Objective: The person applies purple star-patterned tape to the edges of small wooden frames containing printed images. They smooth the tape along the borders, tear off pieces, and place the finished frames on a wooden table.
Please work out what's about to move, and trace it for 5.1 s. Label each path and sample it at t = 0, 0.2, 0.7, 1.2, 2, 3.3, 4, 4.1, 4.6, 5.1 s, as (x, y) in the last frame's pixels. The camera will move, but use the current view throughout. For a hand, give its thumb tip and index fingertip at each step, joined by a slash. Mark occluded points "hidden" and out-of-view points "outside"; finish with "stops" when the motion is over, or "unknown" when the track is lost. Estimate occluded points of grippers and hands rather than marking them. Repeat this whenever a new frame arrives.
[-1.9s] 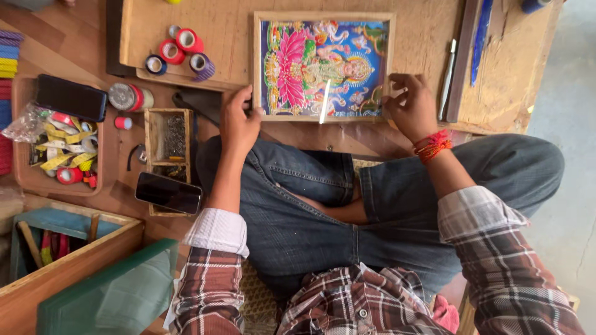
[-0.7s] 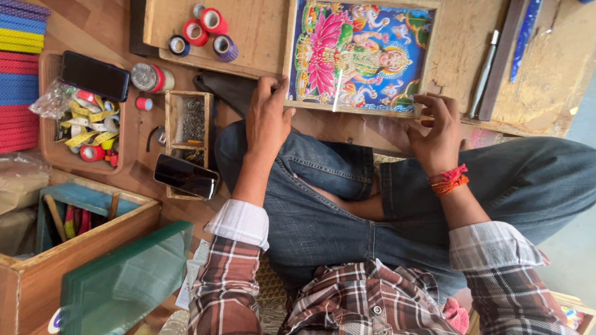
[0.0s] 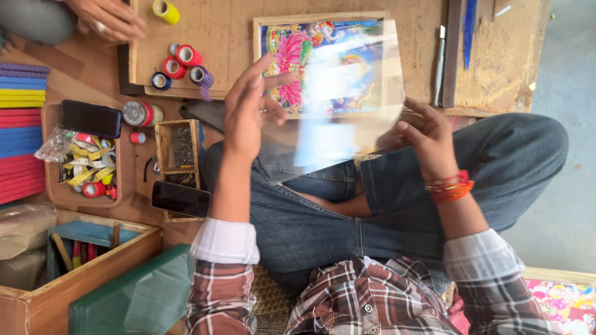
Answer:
wooden frame with goddess picture: (321, 65) (321, 65) (321, 65) (321, 65) (321, 65) (314, 64) (314, 60) (313, 59) (304, 76) (304, 76)
clear glass sheet: (335, 98) (352, 90) (369, 62) (355, 88) (316, 77) (312, 63) (313, 59) (313, 59) (304, 76) (304, 76)
purple star-patterned tape roll: (201, 77) (201, 77) (201, 77) (201, 77) (201, 77) (201, 77) (201, 77) (201, 77) (292, 110) (348, 141)
left hand: (257, 80)/(268, 60) (324, 41)/(335, 26) (375, 16)/outside (322, 41)/(325, 10) (363, 115)/(351, 88) (263, 114)/(247, 90) (250, 90)/(236, 70) (237, 86)/(220, 72) (294, 110)/(282, 94) (333, 140)/(329, 136)
right hand: (400, 124)/(405, 99) (380, 133)/(400, 97) (400, 25)/outside (388, 102)/(397, 66) (576, 100)/(588, 48) (369, 118)/(362, 100) (352, 125)/(354, 112) (352, 126)/(355, 113) (342, 128)/(342, 111) (349, 147)/(350, 132)

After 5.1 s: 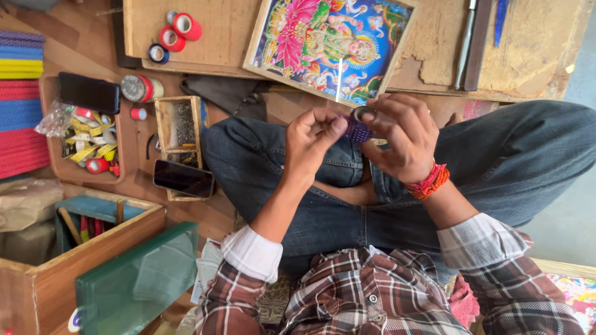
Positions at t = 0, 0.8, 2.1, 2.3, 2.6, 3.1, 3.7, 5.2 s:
wooden frame with goddess picture: (330, 43) (330, 43) (330, 43) (330, 43) (330, 43) (309, 65) (307, 65) (313, 48)
purple star-patterned tape roll: (360, 124) (383, 126) (377, 119) (375, 119) (362, 116) (354, 114) (354, 114) (375, 113)
left hand: (345, 124)/(341, 119) (238, 62)/(233, 66) (241, 60)/(231, 68) (241, 60)/(231, 67) (241, 62)/(231, 69) (307, 104)/(276, 68) (326, 152)/(311, 88) (275, 92)/(260, 58)
right hand: (362, 133)/(366, 118) (381, 141)/(379, 116) (384, 135)/(369, 106) (384, 135)/(366, 106) (370, 118)/(366, 102) (377, 101)/(357, 84) (389, 97)/(358, 83) (369, 111)/(364, 81)

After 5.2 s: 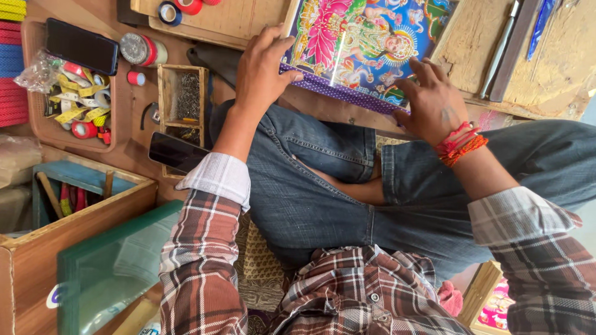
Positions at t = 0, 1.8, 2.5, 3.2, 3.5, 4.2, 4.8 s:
wooden frame with goddess picture: (365, 39) (371, 47) (360, 50) (372, 38) (376, 41) (400, 92) (349, 184)
purple star-patterned tape roll: (400, 115) (417, 109) (417, 109) (417, 109) (417, 109) outside (302, 104)
left hand: (301, 79)/(292, 40) (263, 65)/(283, 48) (284, 71)/(292, 49) (298, 86)/(294, 55) (303, 95)/(301, 70) (262, 131)/(257, 95) (264, 157)/(272, 136)
right hand: (396, 113)/(397, 81) (290, 69)/(297, 29) (349, 113)/(343, 105) (385, 78)/(373, 80) (387, 85)/(380, 83) (450, 124)/(482, 110) (388, 196)/(400, 172)

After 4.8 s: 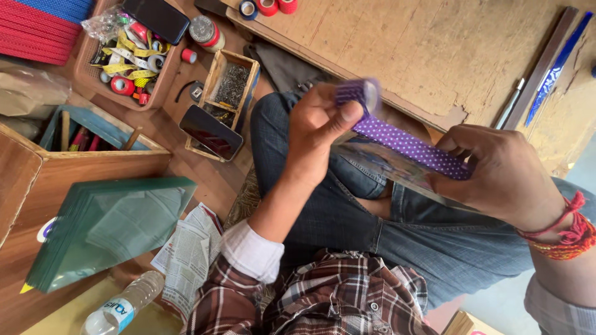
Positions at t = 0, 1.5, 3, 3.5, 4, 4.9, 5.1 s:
wooden frame with goddess picture: (396, 163) (466, 169) (469, 156) (454, 145) (465, 148) (465, 147) (461, 145)
purple star-patterned tape roll: (358, 96) (361, 115) (343, 88) (328, 77) (332, 73) stops
left hand: (348, 105)/(352, 95) (440, 158)/(392, 74) (416, 126)/(367, 48) (397, 113)/(358, 51) (400, 112)/(362, 52) stops
right hand: (430, 180)/(444, 160) (481, 175)/(536, 141) (521, 189)/(527, 157) (561, 182)/(571, 179) (577, 188)/(578, 168) (567, 187)/outside (562, 183)/outside

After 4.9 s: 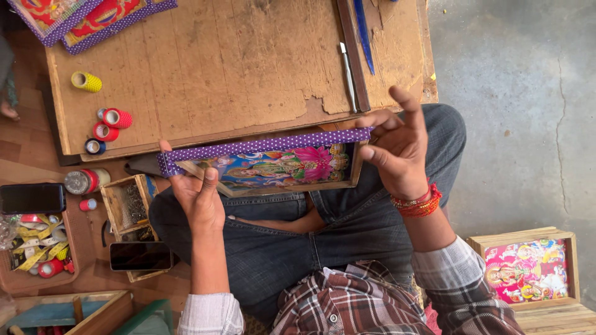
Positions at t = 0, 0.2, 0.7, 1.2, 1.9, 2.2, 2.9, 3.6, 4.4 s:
wooden frame with goddess picture: (277, 167) (276, 166) (269, 159) (244, 189) (253, 197) (224, 185) (254, 168) (261, 170) (258, 189)
purple star-patterned tape roll: (170, 164) (169, 163) (170, 160) (145, 207) (251, 157) (280, 142) (121, 105) (151, 116) (163, 130)
left hand: (215, 171)/(165, 143) (214, 171)/(167, 144) (214, 166)/(166, 134) (222, 211)/(158, 145) (274, 197)/(255, 118) (296, 189)/(281, 135) (142, 124)/(159, 97) (194, 124)/(182, 115) (209, 137)/(163, 107)
right hand: (362, 150)/(393, 87) (362, 146)/(412, 95) (359, 145)/(386, 128) (307, 187)/(308, 166) (300, 205)/(296, 178) (295, 201)/(291, 176) (301, 174)/(303, 159) (320, 167)/(322, 157) (323, 177)/(298, 131)

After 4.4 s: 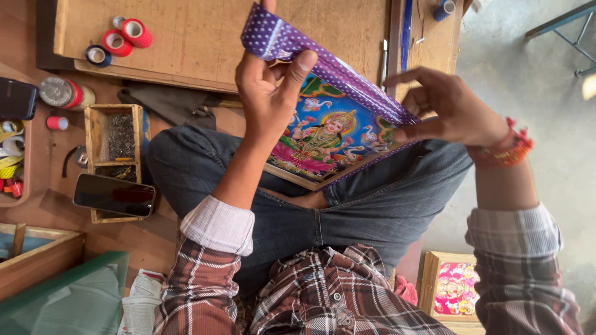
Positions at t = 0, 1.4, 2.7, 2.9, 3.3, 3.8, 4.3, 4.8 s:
wooden frame with goddess picture: (331, 130) (332, 113) (327, 118) (324, 119) (340, 124) (352, 122) stops
purple star-patterned tape roll: (264, 33) (244, 26) (242, 17) (245, 15) (236, 33) (246, 43) stops
small metal blade: (419, 41) hidden hidden hidden hidden hidden hidden (367, 106)
left hand: (310, 57)/(274, 8) (304, 49)/outside (300, 38)/outside (301, 36)/outside (295, 53)/outside (303, 64)/(243, 2) (304, 68)/(245, 14) (305, 68)/(248, 13)
right hand: (394, 137)/(382, 86) (361, 87)/(353, 78) (398, 127)/(399, 100) (399, 122)/(412, 103) (451, 107)/(447, 96) (431, 30)/(437, 26) (426, 38)/(434, 43) (394, 83)/(399, 65)

